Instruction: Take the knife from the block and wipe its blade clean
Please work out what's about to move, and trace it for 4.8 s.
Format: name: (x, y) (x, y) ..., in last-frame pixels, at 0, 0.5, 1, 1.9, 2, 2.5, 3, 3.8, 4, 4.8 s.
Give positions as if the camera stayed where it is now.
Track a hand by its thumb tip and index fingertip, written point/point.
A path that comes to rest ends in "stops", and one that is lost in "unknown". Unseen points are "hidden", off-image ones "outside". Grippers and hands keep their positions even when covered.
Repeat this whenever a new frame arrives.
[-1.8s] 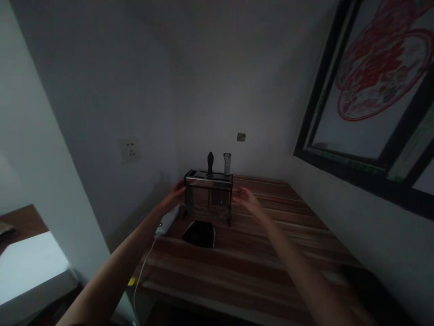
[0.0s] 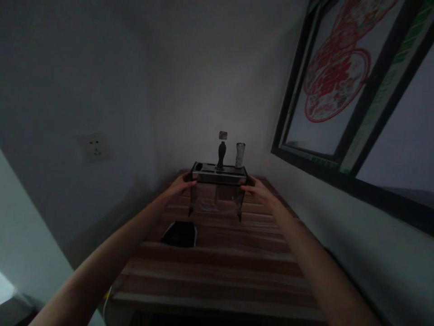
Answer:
black metal knife rack with cleaver: (217, 189) (235, 200) (235, 203) stops
black and white cloth: (180, 235) (180, 235) (180, 235) (180, 235) (180, 235) (180, 235) (182, 235) (184, 235) (190, 236) (231, 244)
black-handled honing steel: (220, 168) (237, 179) (237, 182) stops
left hand: (197, 183)/(198, 174) (214, 196)/(214, 182) (215, 197)/(215, 185) (216, 198)/(216, 184) (215, 199)/(214, 182) (194, 200)/(195, 197) (175, 222)/(177, 219) (181, 230)/(183, 222) (186, 229)/(187, 224) (229, 241)/(229, 234)
right hand: (242, 188)/(240, 174) (260, 199)/(258, 184) (260, 202)/(257, 187) (260, 204)/(257, 190) (260, 204)/(259, 189) (267, 207)/(264, 206) (203, 240)/(199, 234) (193, 239)/(195, 225) (197, 240)/(200, 231) (236, 237)/(236, 231)

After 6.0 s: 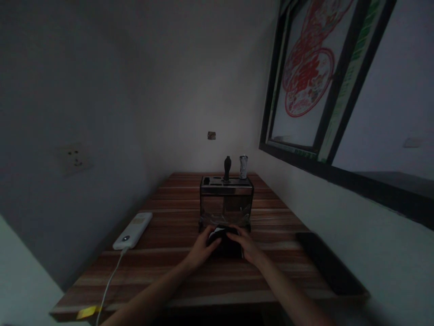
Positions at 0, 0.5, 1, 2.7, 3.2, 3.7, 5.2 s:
black and white cloth: (225, 243) (226, 240) (226, 241) (228, 242) (227, 242) (227, 240) (227, 219)
black-handled honing steel: (227, 179) (227, 179) (227, 167) (222, 169) (219, 157) (216, 142) (233, 218)
left hand: (221, 239)/(221, 232) (208, 220)/(209, 224) (233, 186)/(241, 185) (232, 161)/(228, 164) unknown
right hand: (228, 235)/(227, 227) (230, 230)/(228, 226) (229, 232)/(227, 227) (228, 233)/(226, 226) (228, 233)/(225, 227) (229, 231)/(229, 224) (237, 214)/(238, 210)

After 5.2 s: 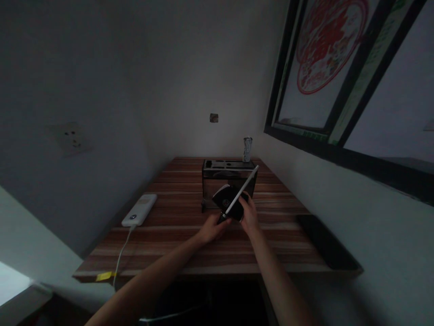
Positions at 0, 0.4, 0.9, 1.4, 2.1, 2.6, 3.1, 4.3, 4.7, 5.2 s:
black and white cloth: (230, 201) (227, 198) (225, 197) (226, 198) (227, 199) (234, 193) (258, 182) (238, 190) (228, 199) (227, 197)
black-handled honing steel: (235, 200) (230, 195) (230, 192) (235, 191) (237, 191) (237, 196) (239, 206) (234, 204) (235, 194) (234, 192)
right hand: (239, 197)/(241, 193) (248, 191)/(235, 192) (231, 212)/(233, 196) (227, 209)/(228, 202) (223, 210)/(225, 201) (230, 201)/(232, 195) (257, 183)/(258, 179) (236, 196)/(236, 193) (222, 210)/(221, 205) (226, 204)/(223, 203)

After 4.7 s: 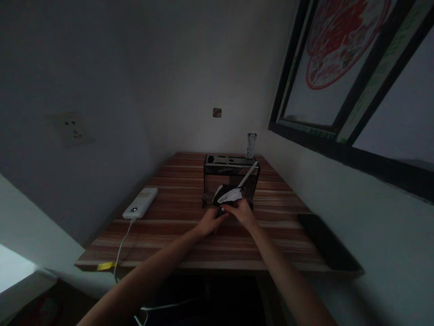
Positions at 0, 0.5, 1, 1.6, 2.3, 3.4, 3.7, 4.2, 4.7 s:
black and white cloth: (229, 196) (228, 194) (230, 195) (240, 189) (277, 182) (230, 195) (228, 195) (231, 195) (246, 187)
black-handled honing steel: (236, 191) (236, 188) (237, 191) (235, 199) (242, 207) (236, 188) (235, 189) (237, 189) (236, 199)
left hand: (229, 215)/(227, 217) (229, 213)/(226, 216) (229, 214)/(227, 216) (231, 215)/(228, 218) (234, 222)/(231, 224) (229, 213)/(227, 216) (228, 213)/(227, 215) (229, 213)/(227, 214) (232, 215)/(230, 217)
right hand: (222, 206)/(222, 201) (227, 201)/(224, 199) (224, 206)/(224, 199) (234, 195)/(236, 191) (278, 182)/(277, 180) (225, 204)/(225, 199) (224, 205)/(224, 199) (226, 203)/(227, 196) (241, 191)/(241, 188)

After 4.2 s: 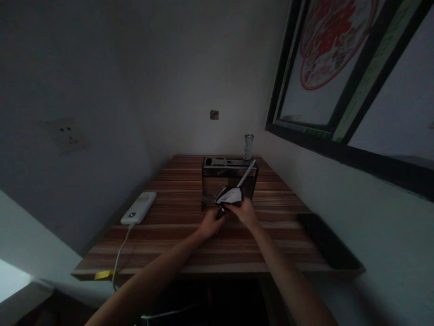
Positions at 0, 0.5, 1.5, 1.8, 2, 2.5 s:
black and white cloth: (231, 197) (245, 188) (274, 184) (262, 185) (255, 185) (235, 195)
black-handled honing steel: (236, 190) (235, 201) (241, 208) (239, 207) (237, 205) (234, 199)
left hand: (229, 215)/(227, 216) (232, 217)/(230, 219) (234, 224)/(230, 228) (233, 222)/(228, 227) (232, 220)/(227, 226) (230, 218)/(227, 221)
right hand: (225, 205)/(226, 198) (240, 192)/(240, 190) (273, 183)/(272, 181) unknown

